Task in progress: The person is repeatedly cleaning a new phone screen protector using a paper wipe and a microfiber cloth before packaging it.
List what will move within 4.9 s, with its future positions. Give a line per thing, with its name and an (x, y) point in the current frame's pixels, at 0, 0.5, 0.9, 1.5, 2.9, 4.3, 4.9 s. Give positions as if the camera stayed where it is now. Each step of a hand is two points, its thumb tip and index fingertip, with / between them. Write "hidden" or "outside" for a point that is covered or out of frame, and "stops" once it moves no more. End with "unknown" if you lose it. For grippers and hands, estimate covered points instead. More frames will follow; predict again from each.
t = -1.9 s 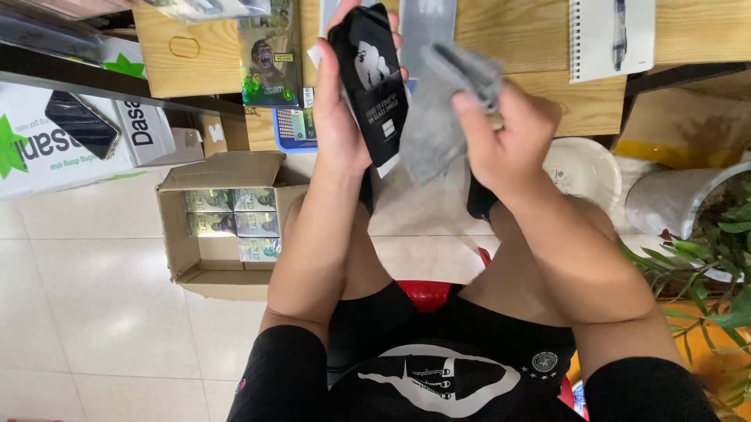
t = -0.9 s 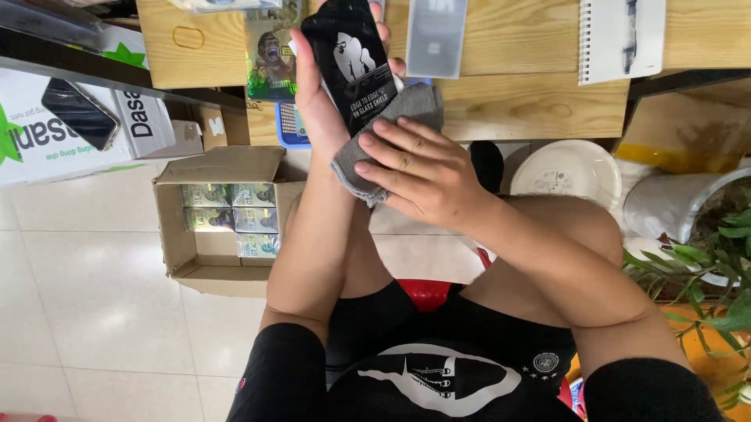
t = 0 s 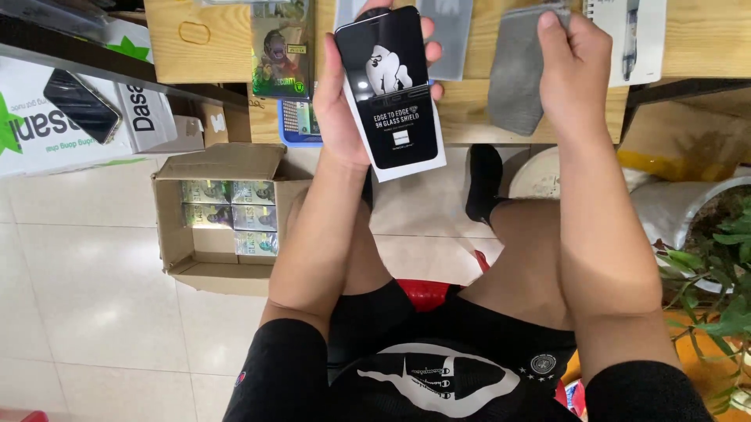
gray microfiber cloth: (519, 70) (514, 54) (512, 48) (562, 1) stops
black glass screen protector: (386, 87) (413, 109) (419, 112) (439, 121) (534, 74) (547, 73) (548, 78)
white translucent paper sleeve: (405, 158) (425, 175) (428, 176) (436, 137) (459, 167) (440, 132) (437, 118)
left hand: (327, 38)/(385, 3) (363, 52)/(432, 25) (371, 58)/(439, 33) (404, 77)/(470, 53) (458, 84)/(490, 99) (452, 74)/(446, 100) (440, 69)/(436, 87)
right hand: (548, 14)/(567, 56) (532, 20)/(541, 25) (538, 3)/(542, 1) (509, 18)/(506, 23) outside (665, 9)/outside (658, 5)/(530, 0)

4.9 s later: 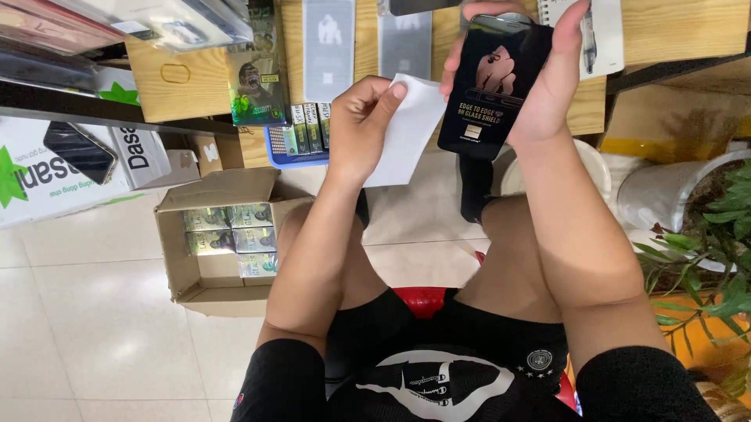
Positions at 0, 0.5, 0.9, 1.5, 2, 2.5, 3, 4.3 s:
black glass screen protector: (494, 87) (479, 97) (477, 97) (531, 67) (520, 65) (460, 74) (421, 124) hidden
white translucent paper sleeve: (405, 131) (402, 101) (409, 101) (441, 137) (450, 166) (444, 143) (421, 124) (407, 61)
left hand: (401, 86)/(400, 103) (401, 92)/(402, 93) (413, 107)/(412, 100) (436, 140)/(425, 141) (459, 152)/(461, 146) (446, 125)/(447, 119) (419, 102)/(418, 95) (365, 69)/(349, 75)
right hand: (580, 11)/(468, 17) (529, 53)/(445, 38) (520, 33)/(444, 34) (636, 12)/(526, 7) (614, 4)/(503, 25) (489, 27)/(452, 49) (448, 59)/(420, 59) (444, 56)/(469, 53)

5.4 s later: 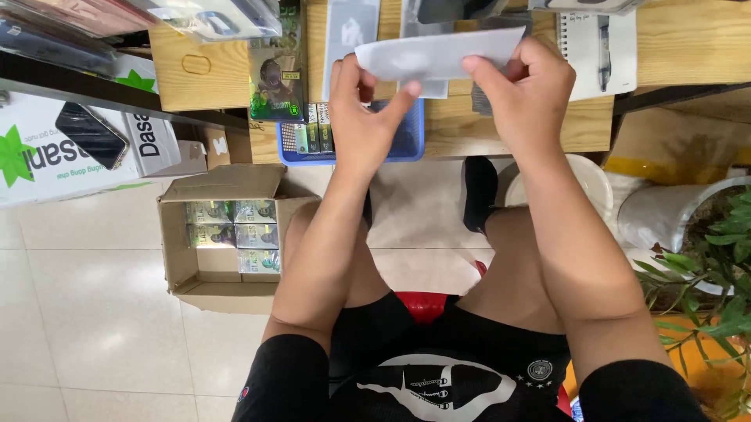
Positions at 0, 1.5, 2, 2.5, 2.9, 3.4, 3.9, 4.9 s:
white translucent paper sleeve: (439, 54) (409, 48) (421, 48) (417, 48) (418, 49) (418, 50) (416, 49) (433, 55)
left hand: (408, 79)/(380, 77) (371, 66)/(348, 44) (406, 69)/(393, 54) (403, 65)/(397, 56) (404, 64)/(401, 59) (396, 61)/(403, 59) (399, 62)/(405, 58) (358, 83)/(315, 47)
right hand: (470, 59)/(510, 87) (457, 73)/(472, 89) (436, 87)/(440, 80) (422, 95)/(424, 90) (429, 75)/(441, 47) (440, 64)/(451, 36) (446, 67)/(453, 45) (432, 90)/(435, 82)

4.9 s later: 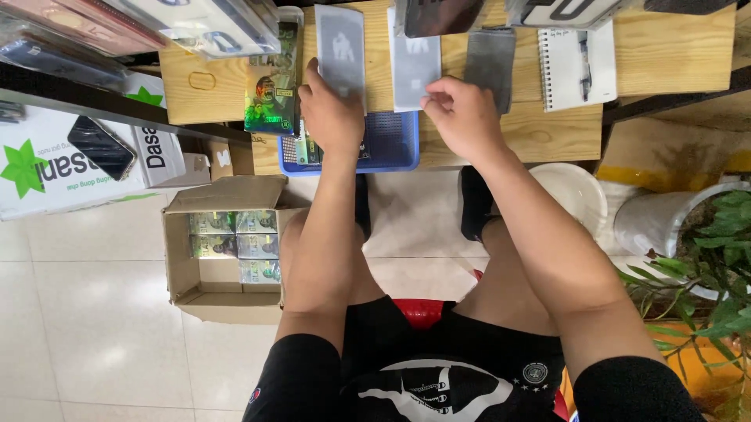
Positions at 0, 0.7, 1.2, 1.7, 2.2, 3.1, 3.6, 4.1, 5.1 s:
black glass screen protector: hidden hidden hidden hidden (381, 116) (380, 49) (458, 97) (495, 99) (453, 147)
white translucent paper sleeve: (341, 59) (372, 89) (376, 99) (372, 98) (375, 117) (376, 117) (431, 157) (447, 183) (421, 198)
left hand: (354, 95)/(313, 62) (364, 101)/(371, 80) (292, 82)/(297, 88) (298, 75)/(311, 79) (327, 84)/(413, 83) (336, 85)/(421, 98) (402, 106)/(478, 134) (428, 144)/(489, 177) (414, 117)/(486, 144)
right hand: (423, 99)/(425, 92) (396, 128)/(389, 123) (404, 142)/(396, 136) (399, 147)/(390, 139) (398, 180)/(390, 179) (401, 168)/(401, 173) (497, 115)/(449, 62) (565, 75)/(513, 35) (512, 93)/(466, 68)

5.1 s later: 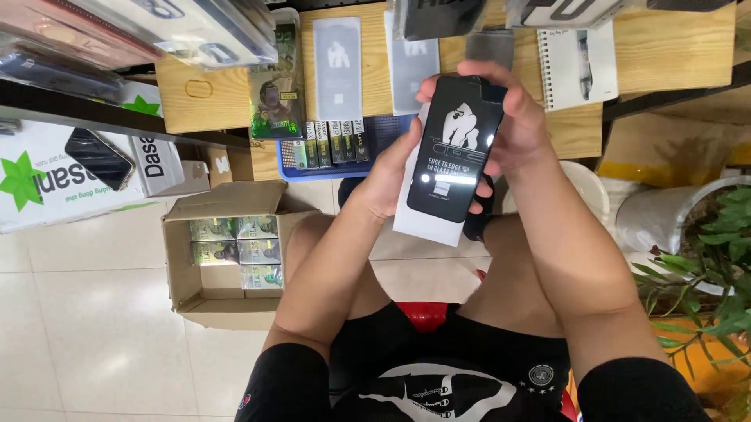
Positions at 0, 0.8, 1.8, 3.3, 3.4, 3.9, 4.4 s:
gray microfiber cloth: (489, 47) (489, 47) (488, 77) (480, 126) (512, 96) (431, 133) (399, 175)
black glass screen protector: (455, 149) (431, 150) (388, 114) (410, 135) (419, 140) (413, 184) (386, 128)
white translucent paper sleeve: (426, 205) (426, 152) (381, 112) (389, 97) (400, 103) (415, 99) (375, 81)
left hand: (415, 120)/(489, 145) (395, 108)/(465, 115) (347, 82)/(412, 72) (378, 92)/(439, 109) (390, 95)/(446, 112) (403, 107)/(441, 110) (339, 98)/(413, 97)
right hand: (515, 94)/(467, 69) (462, 81)/(446, 76) (487, 108)/(511, 96) (488, 98)/(490, 98) (508, 93)/(506, 94) (411, 154)/(400, 131) (382, 201)/(360, 189)

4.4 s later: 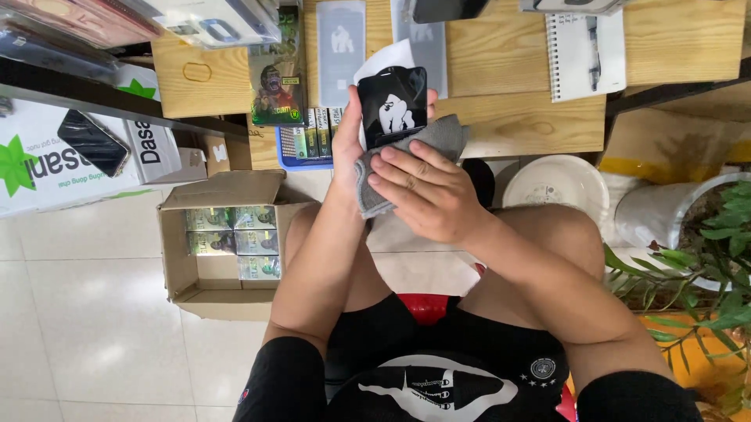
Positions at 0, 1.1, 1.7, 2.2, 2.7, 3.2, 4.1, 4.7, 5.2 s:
gray microfiber cloth: (411, 162) (430, 124) (382, 202) (445, 93) (406, 134) (451, 158) (425, 149) (405, 188) (428, 167)
black glass screen protector: (394, 115) (412, 138) (367, 113) (428, 143) (398, 129) (377, 114) (404, 143) (370, 113) (386, 124)
white translucent paper sleeve: (385, 66) (412, 74) (344, 50) (402, 87) (363, 70) (335, 56) (384, 71) (335, 59) (342, 59)
left hand: (347, 82)/(423, 83) (388, 99)/(418, 101) (318, 75)/(388, 60) (398, 91)/(438, 86) (357, 80)/(388, 84) (324, 68)/(349, 62) (382, 80)/(401, 88) (335, 65)/(368, 61) (339, 71)/(392, 52)
right hand: (390, 190)/(368, 177) (411, 145)/(398, 132) (396, 204)/(380, 195) (470, 103)/(459, 79) (427, 146)/(409, 130) (457, 146)/(452, 141) (437, 167)/(427, 141) (419, 201)/(402, 183) (432, 169)/(426, 154)

